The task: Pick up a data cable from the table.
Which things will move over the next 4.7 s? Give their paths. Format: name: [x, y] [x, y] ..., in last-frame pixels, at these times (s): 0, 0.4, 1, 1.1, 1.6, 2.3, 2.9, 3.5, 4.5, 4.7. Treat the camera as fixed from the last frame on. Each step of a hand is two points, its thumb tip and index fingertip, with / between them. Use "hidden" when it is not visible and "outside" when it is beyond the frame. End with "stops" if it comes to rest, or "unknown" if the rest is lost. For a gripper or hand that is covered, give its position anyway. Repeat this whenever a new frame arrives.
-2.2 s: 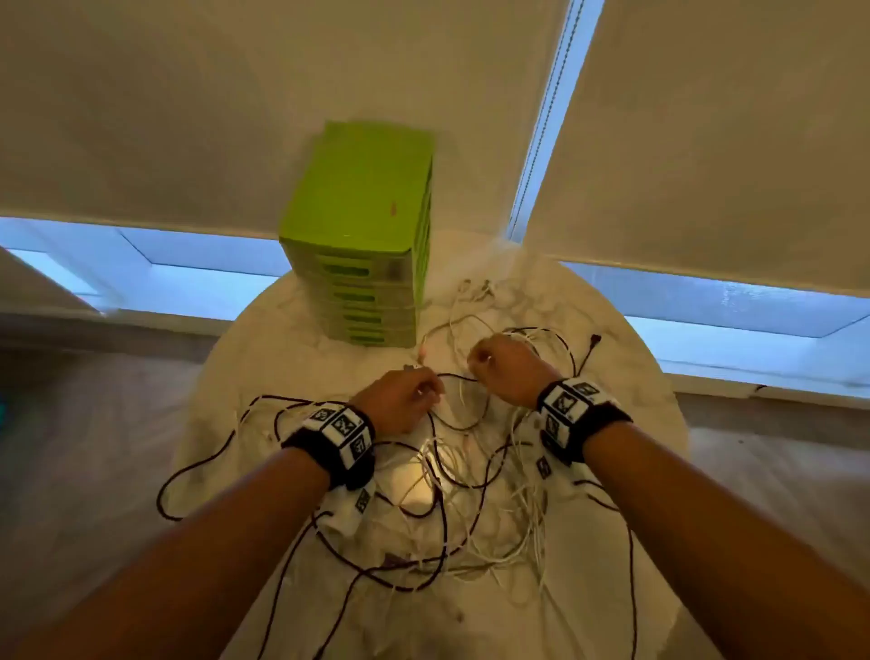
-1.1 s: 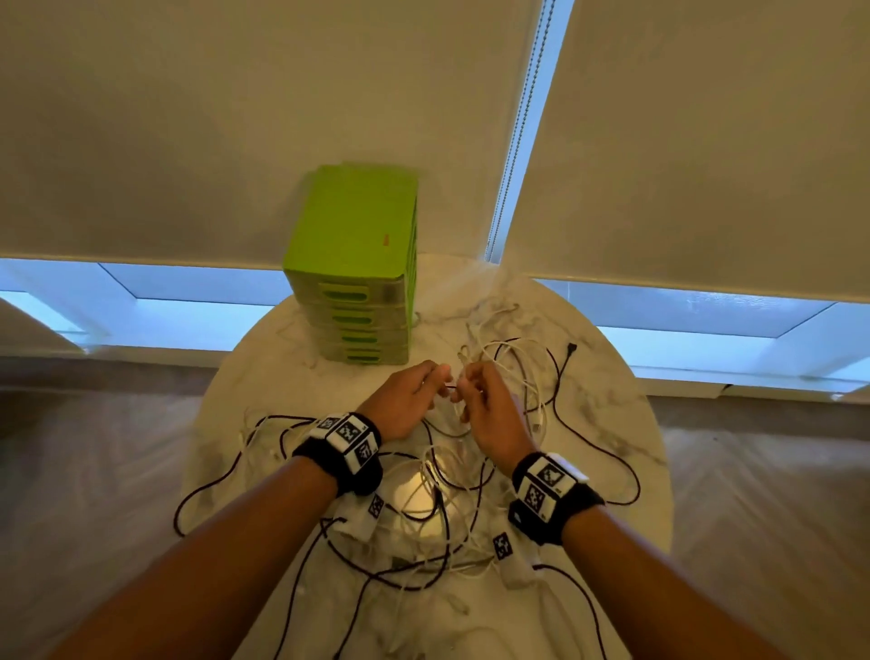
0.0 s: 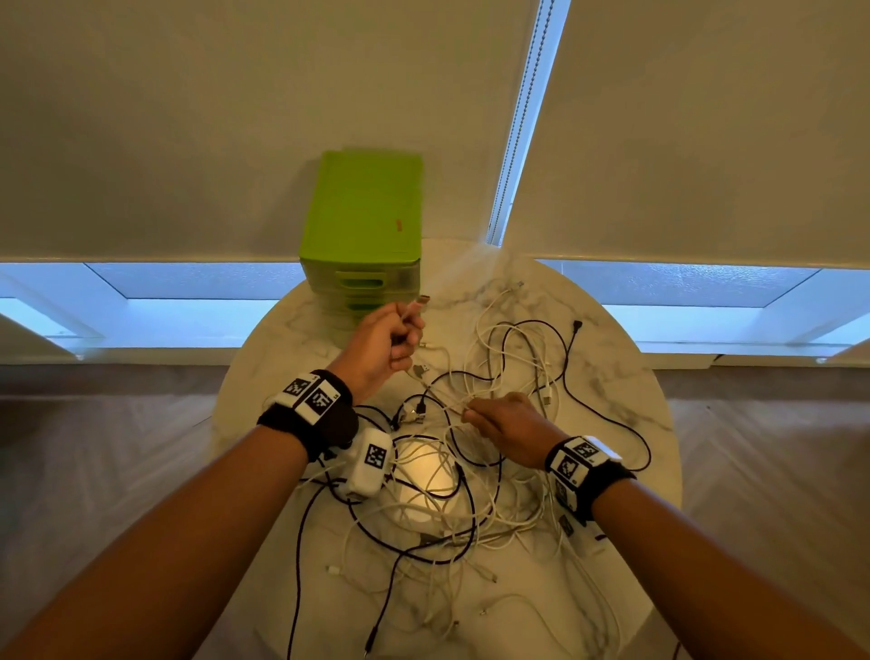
bunch of white data cables: [432, 386] [460, 359] [475, 381] [457, 365] [481, 364] [514, 339] [618, 443] [576, 475] [498, 368] [500, 367]
left hand: [401, 334]/[415, 324] [405, 303]/[419, 320] [467, 333]/[457, 335] [422, 306]/[419, 294] [487, 359]/[477, 361] [430, 306]/[443, 318] [637, 475]/[642, 495] [654, 507]/[654, 520] [526, 363]/[528, 372] [526, 368]/[530, 380]
right hand: [468, 412]/[474, 428] [520, 385]/[526, 409] [503, 467]/[512, 487] [519, 485]/[526, 504] [507, 389]/[508, 416] [615, 427]/[608, 446] [684, 545]/[655, 549] [577, 575]/[593, 515] [584, 445]/[566, 436] [571, 412]/[542, 388]

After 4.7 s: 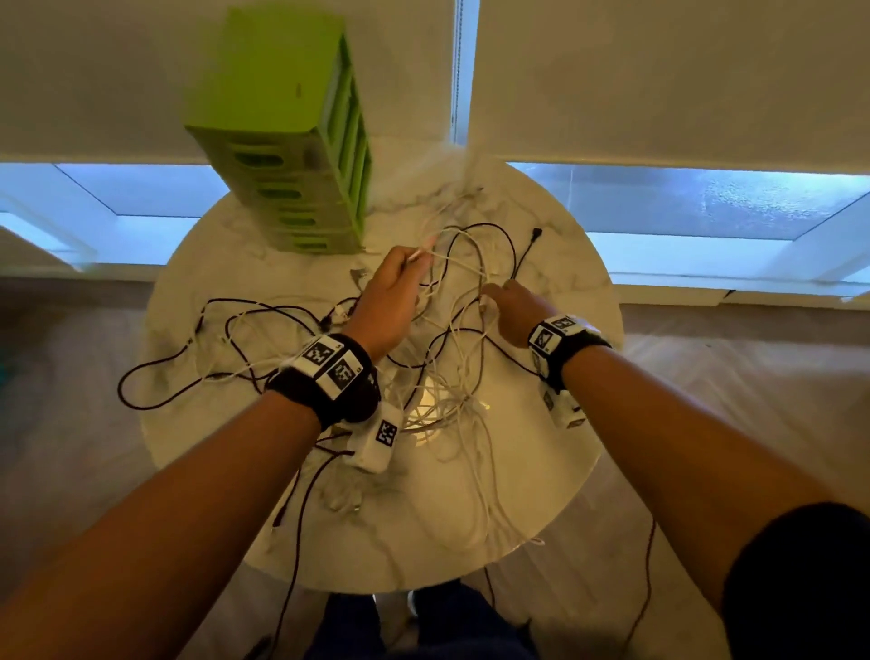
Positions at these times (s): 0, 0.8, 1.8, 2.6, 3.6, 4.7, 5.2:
bunch of white data cables: [442, 272] [419, 241] [373, 264] [366, 258] [369, 257] [358, 246] [365, 247]
left hand: [425, 253]/[431, 267] [425, 209]/[418, 217] [329, 179]/[361, 203] [374, 200]/[369, 232] [374, 214]/[373, 247] [359, 211]/[367, 201] [322, 168]/[338, 180]
right hand: [505, 319]/[481, 294] [425, 236]/[431, 243] [429, 303]/[417, 304] [385, 253]/[395, 257] [391, 222]/[399, 230] [379, 242]/[375, 249] [402, 323]/[410, 331]

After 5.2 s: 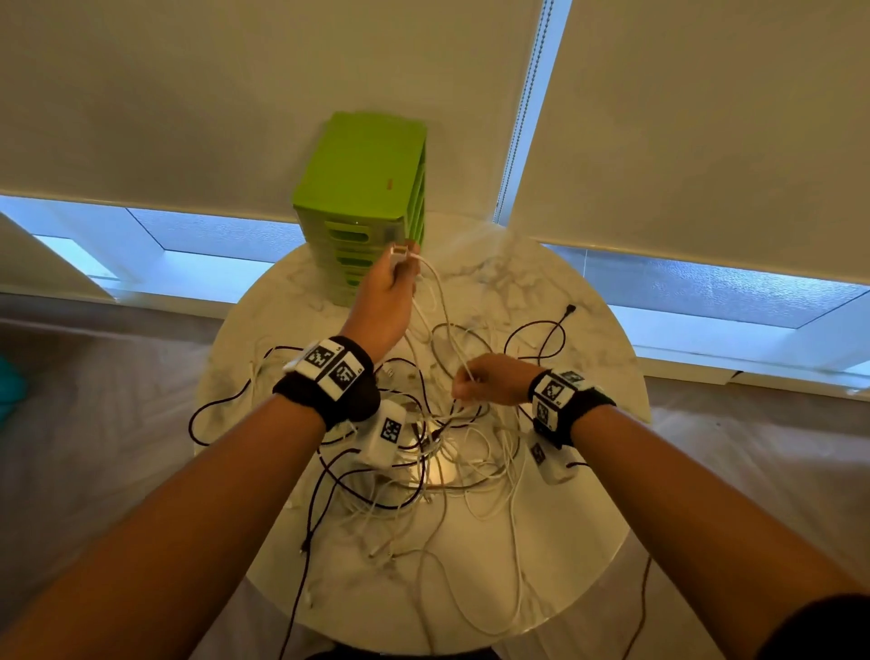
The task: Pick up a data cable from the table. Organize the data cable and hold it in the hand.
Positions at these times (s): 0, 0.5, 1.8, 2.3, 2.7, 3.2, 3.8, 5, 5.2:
bunch of white data cables: [435, 320] [427, 329] [505, 386] [548, 426] [510, 487] [448, 458] [452, 444] [431, 402] [412, 409]
left hand: [414, 255]/[427, 267] [439, 326]/[445, 300] [519, 331]/[528, 337] [586, 382]/[583, 388] [538, 468]/[546, 475] [459, 412]/[476, 412] [455, 367]/[451, 375] [441, 342]/[464, 365] [416, 327]/[426, 361]
right hand: [455, 387]/[460, 394] [436, 341]/[437, 360] [559, 442]/[544, 429] [636, 489]/[631, 511] [533, 491]/[556, 435] [544, 569]/[532, 532] [544, 568]/[543, 577] [445, 406]/[431, 432] [421, 424]/[406, 456]

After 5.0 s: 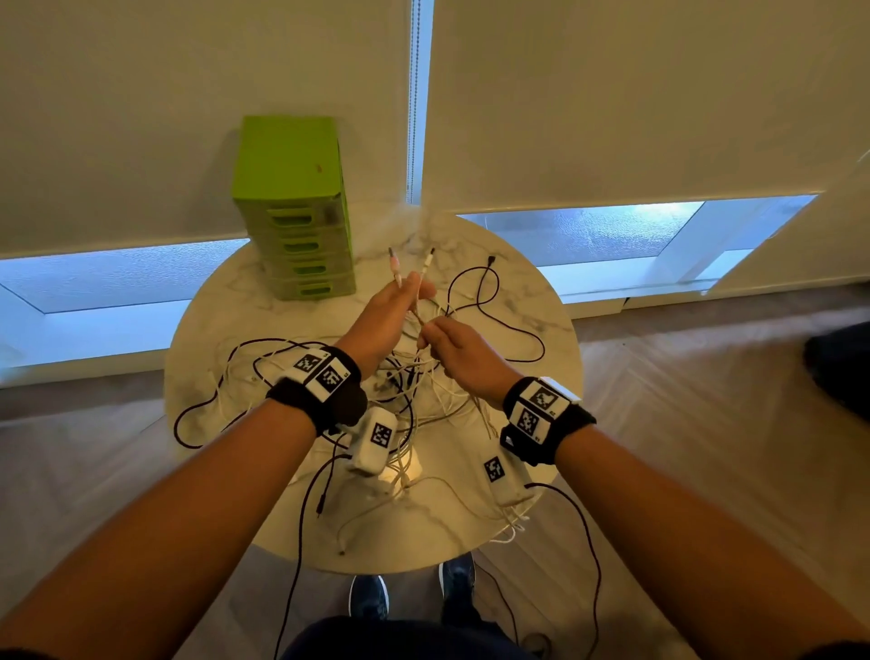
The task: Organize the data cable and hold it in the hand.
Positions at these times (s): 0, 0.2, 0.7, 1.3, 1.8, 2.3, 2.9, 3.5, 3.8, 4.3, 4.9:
bunch of white data cables: [415, 324] [402, 331] [424, 328] [447, 306] [443, 307] [416, 309] [378, 343] [383, 340] [393, 338] [361, 330] [398, 333]
black data cable: [487, 310] [487, 310] [487, 310] [482, 291] [496, 269] [454, 273] [398, 346] [393, 319] [406, 318] [398, 303] [417, 285]
left hand: [412, 272]/[432, 290] [389, 265]/[404, 289] [423, 257]/[428, 258] [441, 250]/[447, 260] [425, 258]/[430, 259] [406, 239]/[413, 255] [317, 228]/[353, 235] [403, 275]/[396, 298] [384, 281]/[389, 271] [339, 239]/[346, 228] [402, 223]/[404, 250]
right hand: [427, 323]/[421, 349] [413, 341]/[406, 372] [463, 342]/[452, 345] [475, 276]/[490, 286] [499, 218]/[501, 221] [423, 284]/[429, 288] [425, 368]/[434, 396] [402, 300]/[397, 313] [410, 336]/[413, 353] [461, 319]/[452, 323] [434, 306]/[430, 322]

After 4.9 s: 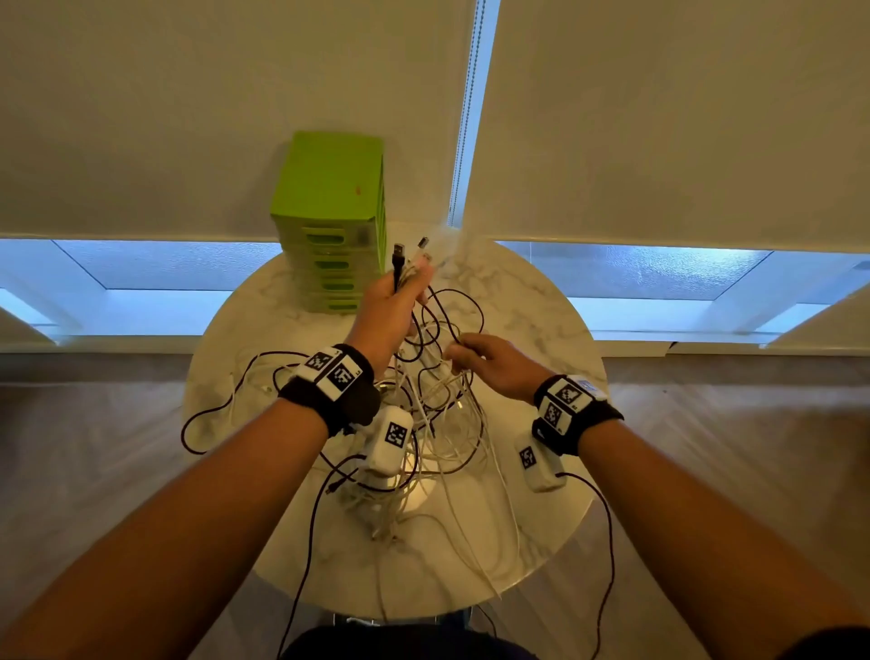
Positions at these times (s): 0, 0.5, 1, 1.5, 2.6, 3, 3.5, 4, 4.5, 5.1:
bunch of white data cables: [408, 374] [372, 359] [403, 367] [398, 379] [452, 413] [477, 462] [461, 466] [448, 454] [431, 432] [422, 406]
black data cable: [435, 327] [420, 292] [439, 342] [423, 364] [476, 404] [513, 459] [528, 425] [479, 430] [468, 437] [427, 410]
left hand: [427, 261]/[426, 288] [382, 249]/[398, 267] [455, 298]/[447, 316] [460, 333]/[437, 357] [516, 364]/[507, 386] [558, 371]/[544, 400] [532, 362]/[535, 372] [501, 339]/[494, 370] [472, 318]/[489, 325] [435, 322]/[438, 310]
right hand: [453, 346]/[447, 361] [479, 335]/[473, 354] [446, 324]/[451, 336] [446, 342]/[451, 352] [517, 404]/[516, 392] [573, 540]/[575, 508] [545, 473]/[534, 484] [465, 466]/[464, 448] [516, 501]/[523, 440] [418, 427]/[430, 455]

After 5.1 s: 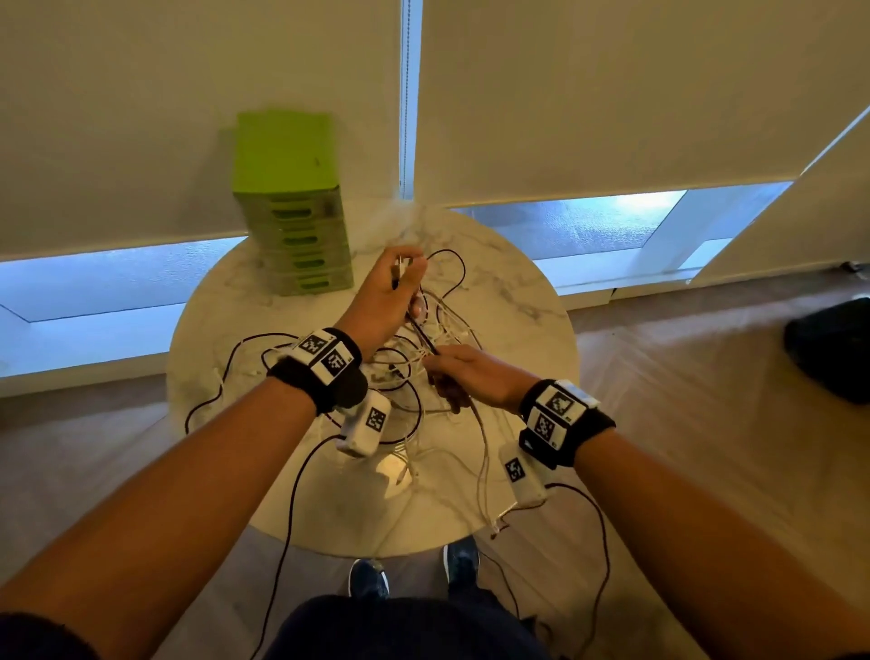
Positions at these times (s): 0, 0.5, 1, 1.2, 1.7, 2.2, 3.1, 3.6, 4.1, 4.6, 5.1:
bunch of white data cables: [421, 340] [403, 328] [395, 318] [389, 335] [369, 352] [363, 373] [376, 349] [361, 347] [347, 346] [352, 332] [354, 344]
black data cable: [427, 343] [409, 331] [400, 315] [393, 335] [391, 350] [390, 373] [399, 353] [384, 351] [375, 357] [382, 346] [380, 367]
grey braided data cable: hidden hidden hidden hidden [399, 339] [380, 355] [369, 302] [377, 330] [357, 258] [379, 270] [392, 262]
left hand: [421, 261]/[421, 253] [375, 230]/[394, 279] [379, 251]/[392, 284] [339, 235]/[352, 262] [341, 260]/[346, 244] [322, 294]/[328, 304] [345, 261]/[360, 254] [303, 242]/[323, 251] [337, 234]/[342, 256] [325, 225]/[340, 209] [370, 243]/[360, 250]
right hand: [421, 359]/[437, 380] [410, 342]/[410, 359] [395, 330]/[402, 353] [423, 364]/[437, 394] [426, 366]/[410, 371] [390, 369]/[391, 373] [369, 297]/[373, 304] [411, 347]/[416, 363] [376, 264]/[382, 287] [406, 333]/[415, 350] [415, 271]/[418, 277]

